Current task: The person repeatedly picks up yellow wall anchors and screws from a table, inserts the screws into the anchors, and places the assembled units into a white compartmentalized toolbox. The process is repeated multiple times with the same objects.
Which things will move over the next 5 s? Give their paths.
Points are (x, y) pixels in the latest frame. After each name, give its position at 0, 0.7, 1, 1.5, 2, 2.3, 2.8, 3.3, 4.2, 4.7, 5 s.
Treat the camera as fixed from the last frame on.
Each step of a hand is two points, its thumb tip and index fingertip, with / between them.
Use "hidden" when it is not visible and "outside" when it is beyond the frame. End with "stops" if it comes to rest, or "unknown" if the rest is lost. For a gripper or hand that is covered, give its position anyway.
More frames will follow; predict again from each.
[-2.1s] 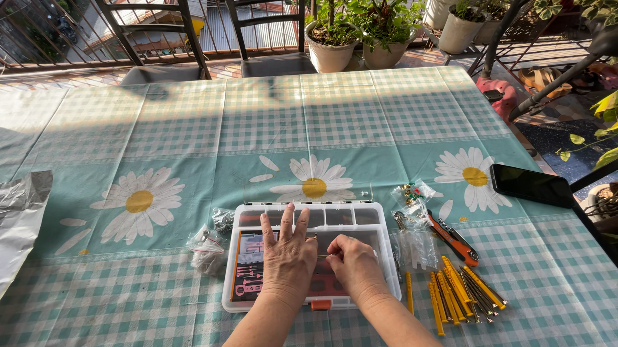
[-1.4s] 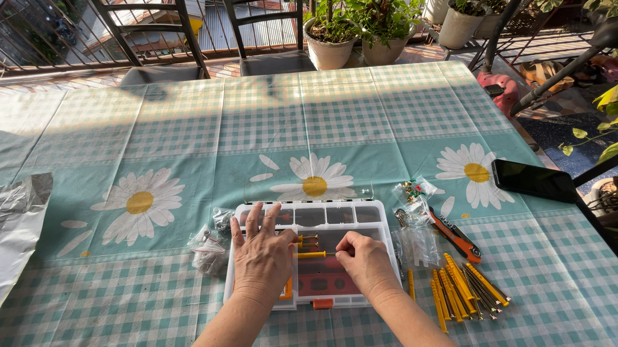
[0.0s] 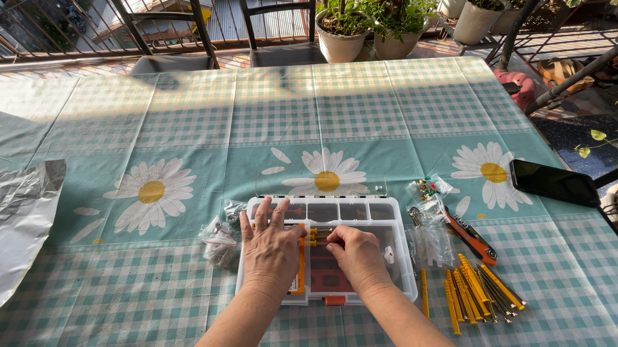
yellow wall anchor: (452, 308) (452, 308) (452, 308) (452, 308) (452, 308) (452, 308) (444, 285) (432, 284) (394, 230) (387, 227) (413, 236)
long metal screw: hidden hidden hidden hidden hidden hidden hidden hidden (462, 263) (440, 262) (447, 267)
left hand: (294, 242)/(304, 233) (304, 241)/(309, 234) (305, 241)/(309, 235) (311, 240)/(318, 231) (386, 271)/(410, 255) (455, 303)/(468, 297) (444, 313)/(449, 307) (442, 306)/(440, 297) (397, 233)/(393, 229) (394, 231)/(388, 227) (422, 242)/(412, 232)
right hand: (328, 246)/(331, 242) (328, 247)/(330, 233) (324, 243)/(330, 236) (329, 240)/(337, 233) (419, 253)/(419, 245) (470, 299)/(466, 297) (466, 309)/(475, 307) (466, 304)/(469, 308) (488, 286)/(494, 289) (459, 278)/(466, 281) (456, 273)/(455, 281)

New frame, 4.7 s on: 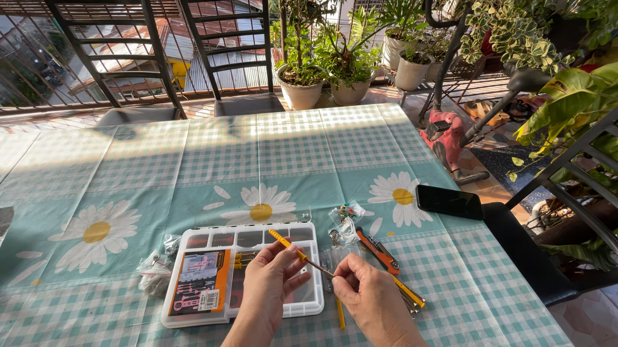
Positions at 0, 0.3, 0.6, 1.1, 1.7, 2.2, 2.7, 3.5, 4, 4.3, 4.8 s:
yellow wall anchor: (287, 244) (305, 250) (294, 248) (285, 252) (277, 249) (274, 257) (275, 251) (282, 253) (286, 243) (281, 243) (284, 252)
long metal screw: (321, 269) (327, 272) (325, 271) (315, 266) (305, 263) (303, 265) (302, 261) (309, 263) (310, 261) (310, 266) (310, 267)
left hand: (291, 247)/(291, 244) (310, 253)/(308, 247) (310, 247)/(303, 238) (299, 253)/(294, 245) (294, 244)/(299, 256) (291, 248)/(295, 264) (294, 250)/(300, 261) (299, 249)/(305, 259) (301, 249)/(311, 252) (298, 246)/(303, 254) (299, 251)/(304, 260)
right hand: (334, 280)/(341, 283) (331, 276)/(334, 284) (319, 278)/(328, 261) (314, 270)/(326, 273) (307, 268)/(319, 268) (301, 273)/(311, 261) (307, 271)/(313, 264) (319, 278)/(317, 265) (312, 260)/(310, 280) (308, 272)/(323, 275) (311, 271)/(322, 277)

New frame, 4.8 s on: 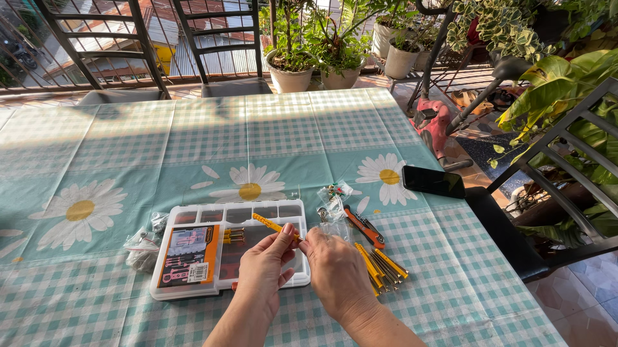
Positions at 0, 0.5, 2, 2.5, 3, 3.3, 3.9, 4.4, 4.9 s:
yellow wall anchor: (275, 227) (268, 236) (232, 248) (233, 249) (233, 247) (230, 252) (224, 257) stops
long metal screw: (300, 240) (296, 245) (248, 248) (247, 249) (246, 246) (242, 253) (231, 258) (234, 256) (237, 256)
left hand: (290, 226)/(294, 236) (281, 238)/(291, 242) (234, 270)/(178, 240) (225, 275)/(179, 236) (227, 275)/(181, 237) (227, 275)/(179, 236) (231, 275)/(179, 237) (232, 274)/(181, 238) (246, 254)/(225, 213)
right hand: (302, 243)/(312, 250) (295, 248)/(305, 255) (253, 251)/(254, 246) (253, 255)/(255, 252) (248, 251)/(252, 245) (245, 253)/(247, 248) (235, 260)/(238, 255) (238, 263)/(237, 249) (267, 247)/(268, 241)

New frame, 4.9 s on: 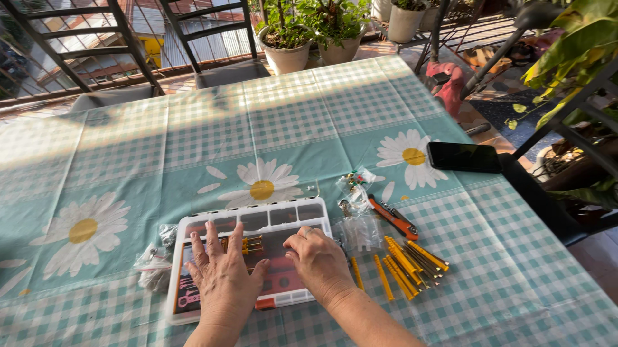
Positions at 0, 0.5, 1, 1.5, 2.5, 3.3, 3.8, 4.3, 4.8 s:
yellow wall anchor: (383, 278) (383, 278) (383, 278) (383, 278) (320, 224) (338, 231) (328, 232) stops
left hand: (267, 265)/(237, 221) (358, 259)/(354, 224) (379, 265)/(382, 235) (375, 273)/(375, 243) (324, 220)/(333, 224) (358, 240)/(354, 240) (351, 240)/(335, 233) (353, 236)/(345, 247) (352, 242)/(352, 250)
right hand: (289, 255)/(290, 247) (400, 250)/(398, 248) (409, 269)/(419, 268) (410, 270)/(411, 264) (372, 269)/(368, 261) (370, 254)/(377, 236) (363, 265)/(373, 258) (362, 260)/(370, 260) (362, 257)/(371, 272)

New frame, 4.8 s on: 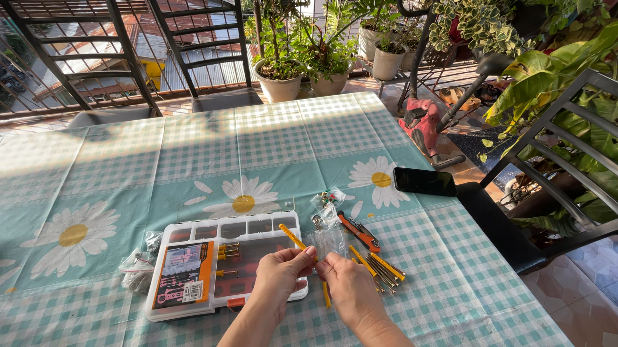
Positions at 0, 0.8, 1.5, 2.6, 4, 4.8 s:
yellow wall anchor: (297, 241) (283, 233) (284, 233) (292, 238) (280, 239) (271, 240)
long metal screw: (318, 260) (309, 247) (312, 254) (310, 261) (304, 258) (298, 264)
left hand: (312, 249)/(313, 257) (305, 232)/(304, 246) (303, 236)/(303, 244) (299, 243)/(302, 243) (290, 240)/(289, 248) (294, 244)/(288, 257)
right hand: (318, 261)/(326, 276) (312, 249)/(319, 251) (302, 261)/(316, 255) (306, 260)/(304, 272) (298, 259)/(307, 266) (288, 266)/(308, 260)

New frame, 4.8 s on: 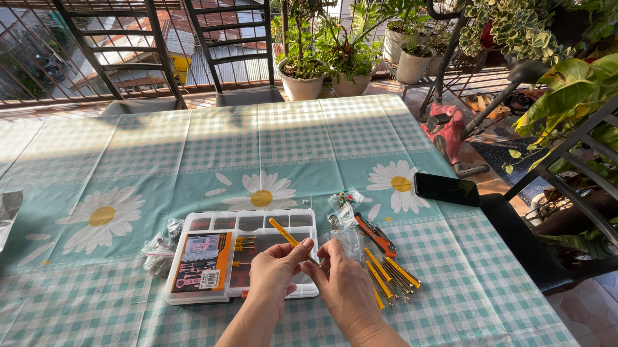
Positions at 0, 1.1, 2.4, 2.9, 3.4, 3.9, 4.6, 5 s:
yellow wall anchor: (288, 236) (291, 231) (252, 270) (236, 271) (234, 272) (250, 257) (240, 259) (240, 258)
long metal screw: (314, 261) (311, 250) (276, 272) (247, 272) (241, 272) (273, 256) (253, 259) (252, 258)
left hand: (311, 241)/(303, 254) (300, 236)/(303, 241) (204, 257)/(209, 242) (217, 262)/(223, 244) (214, 263)/(224, 246) (213, 254)/(222, 241) (219, 263)/(229, 246) (223, 265)/(231, 245)
right hand: (303, 263)/(323, 258) (309, 252)/(313, 261) (280, 272)/(283, 272) (252, 271)/(255, 272) (247, 271)/(249, 273) (276, 257)/(279, 257) (259, 260)/(259, 260) (257, 261)/(259, 257)

